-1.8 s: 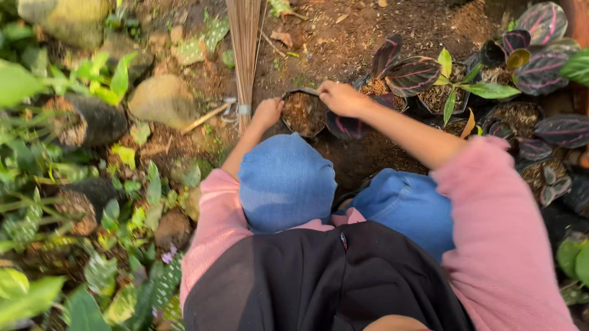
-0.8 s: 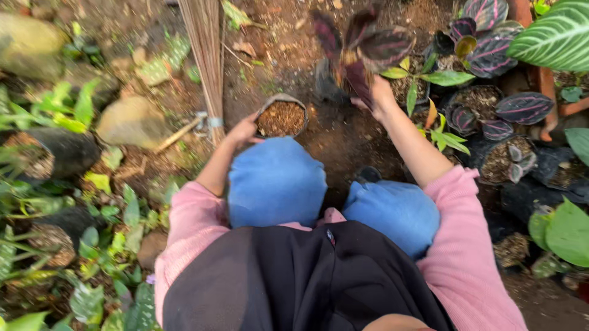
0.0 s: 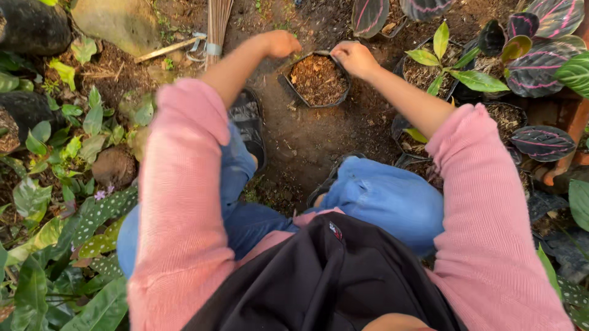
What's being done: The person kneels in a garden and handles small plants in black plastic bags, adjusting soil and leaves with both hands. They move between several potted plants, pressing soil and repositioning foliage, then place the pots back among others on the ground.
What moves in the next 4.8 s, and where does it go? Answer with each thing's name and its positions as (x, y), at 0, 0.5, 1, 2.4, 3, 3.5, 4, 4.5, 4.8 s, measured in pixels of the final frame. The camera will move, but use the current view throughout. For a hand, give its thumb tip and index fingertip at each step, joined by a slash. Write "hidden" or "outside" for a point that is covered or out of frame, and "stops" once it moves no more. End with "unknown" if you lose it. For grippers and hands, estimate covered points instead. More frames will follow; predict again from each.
left hand: (308, 48)/(308, 48) (280, 84)/(281, 74) (316, 45)/(321, 47) (308, 52)/(306, 47) (298, 56)/(296, 49) (297, 69)/(290, 55) (294, 64)/(289, 47) (295, 62)/(289, 55) (294, 61)/(297, 67)
right hand: (325, 47)/(324, 47) (311, 46)/(318, 50) (317, 49)/(318, 47) (296, 44)/(304, 48) (291, 54)/(294, 54) (289, 61)/(291, 60) (283, 64)/(290, 58) (282, 71)/(284, 69) (281, 69)/(285, 66)

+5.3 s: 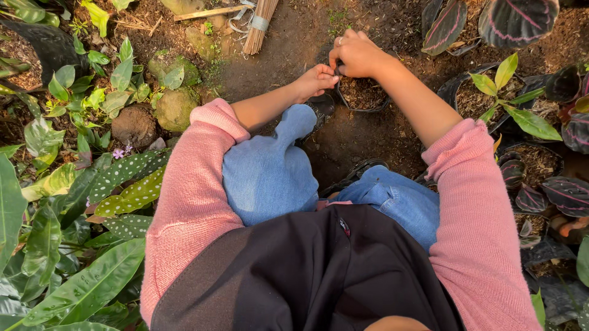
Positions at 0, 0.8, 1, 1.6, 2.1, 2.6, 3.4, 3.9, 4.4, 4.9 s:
black plastic bag of reddish soil: (363, 88) (360, 87) (364, 89) (362, 83) (361, 83) (360, 84) (360, 85) (358, 82) stops
left hand: (346, 73)/(342, 69) (335, 68)/(328, 63) (346, 90)/(335, 82) (370, 55)/(376, 49) (380, 56)/(380, 52) (381, 55)/(384, 50) (387, 58)/(392, 57) (341, 116)/(341, 107) (344, 107)/(341, 103) (344, 109)/(342, 105)
right hand: (336, 72)/(331, 66) (340, 65)/(341, 63) (349, 58)/(343, 49) (392, 71)/(394, 73) (386, 69)/(386, 71) (387, 72)/(386, 70) (388, 77)/(396, 75) (383, 98)/(387, 103) (374, 106)/(374, 106) (388, 105)/(385, 101)

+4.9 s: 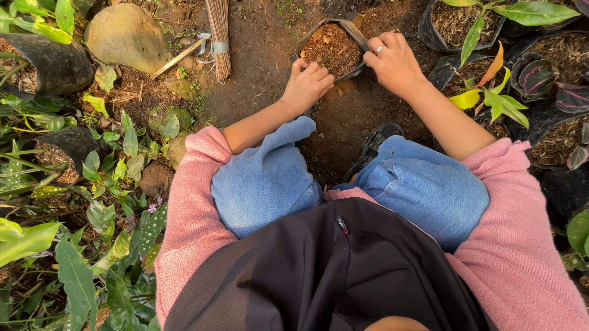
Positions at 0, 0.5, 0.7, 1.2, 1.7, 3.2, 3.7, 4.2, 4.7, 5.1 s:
left hand: (331, 85)/(326, 83) (332, 87)/(325, 83) (337, 84)/(330, 82) (338, 85)/(332, 85) (323, 84)/(324, 80) (327, 88)/(322, 80) (318, 87)/(318, 72) (312, 80)/(312, 74) (312, 79)/(312, 71) (323, 82)/(312, 72)
right hand: (372, 62)/(367, 59) (371, 60)/(378, 56) (354, 76)/(355, 82) (351, 82)/(353, 84) (341, 89)/(343, 82) (362, 76)/(361, 76) (358, 84)/(359, 76) (354, 85)/(353, 84) (342, 92)/(348, 83) (342, 84)/(351, 78)

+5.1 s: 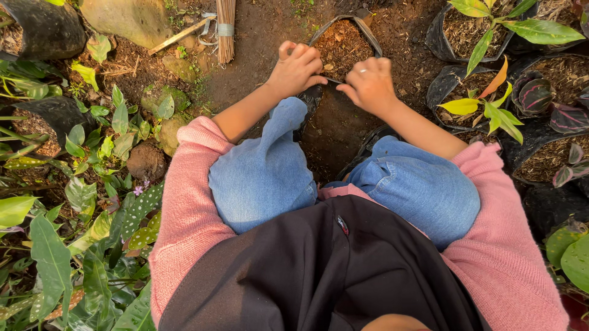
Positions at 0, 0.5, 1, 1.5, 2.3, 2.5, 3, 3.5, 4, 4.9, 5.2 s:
black plastic bag of reddish soil: (343, 49) (343, 51) (339, 51) (337, 51) (339, 51) (339, 51) (344, 52) (348, 50) (352, 49) (352, 57) (351, 59)
left hand: (325, 78)/(316, 66) (327, 18)/(337, 7) (336, 19)/(336, 9) (332, 91)/(328, 80) (323, 83)/(320, 71) (309, 70)/(309, 65) (314, 66)/(313, 65) (321, 82)/(322, 73) (323, 84)/(322, 77) (332, 61)/(314, 52) (325, 58)/(317, 50)
right hand: (344, 82)/(354, 77) (378, 43)/(382, 34) (371, 31)/(365, 12) (374, 67)/(368, 64) (361, 80)/(360, 78) (361, 81)/(359, 76) (375, 46)/(381, 43) (351, 64)/(362, 57) (347, 87)/(347, 84) (332, 32)/(330, 26) (334, 36)/(333, 32)

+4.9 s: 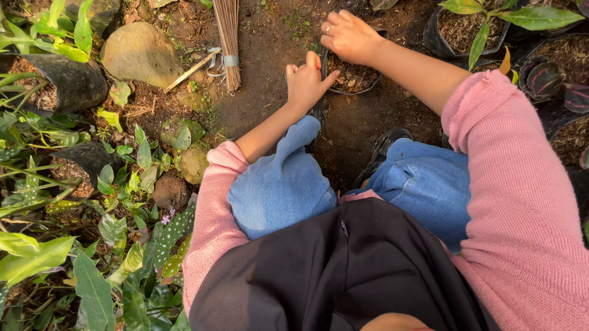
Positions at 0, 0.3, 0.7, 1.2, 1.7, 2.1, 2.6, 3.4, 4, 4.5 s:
left hand: (336, 73)/(318, 67) (329, 71)/(320, 65) (324, 73)/(318, 65) (323, 75)/(318, 66) (342, 46)/(332, 37) (341, 41)/(333, 39) (346, 36)/(342, 31) (353, 61)/(360, 32) (339, 88)/(338, 75) (339, 71)/(338, 47)
right hand: (333, 47)/(330, 41) (334, 50)/(334, 47) (333, 60)/(326, 56) (342, 54)/(327, 38) (360, 32)/(357, 27) (361, 40)/(357, 25) (369, 35)/(350, 13) (389, 57)/(374, 41) (390, 76)/(375, 53) (373, 62)/(356, 42)

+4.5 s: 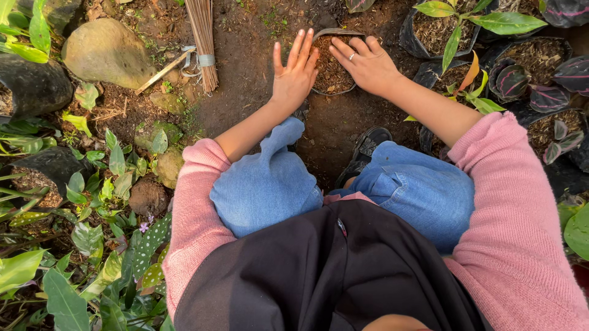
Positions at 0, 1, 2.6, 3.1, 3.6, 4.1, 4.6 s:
black plastic bag of reddish soil: (333, 63) (332, 62) (331, 60) (331, 50) stops
black plastic bag of dark mossy soil: hidden hidden hidden outside outside (239, 16) (260, 40)
left hand: (319, 71)/(317, 46) (309, 66)/(296, 32) outside outside outside (225, 51)/(227, 33) (242, 33)/(227, 7)
right hand: (353, 61)/(335, 42) (359, 55)/(368, 50) (373, 55)/(352, 21) (377, 92)/(376, 79) (391, 116)/(382, 101) (328, 17)/(336, 19) (271, 33)/(268, 0)

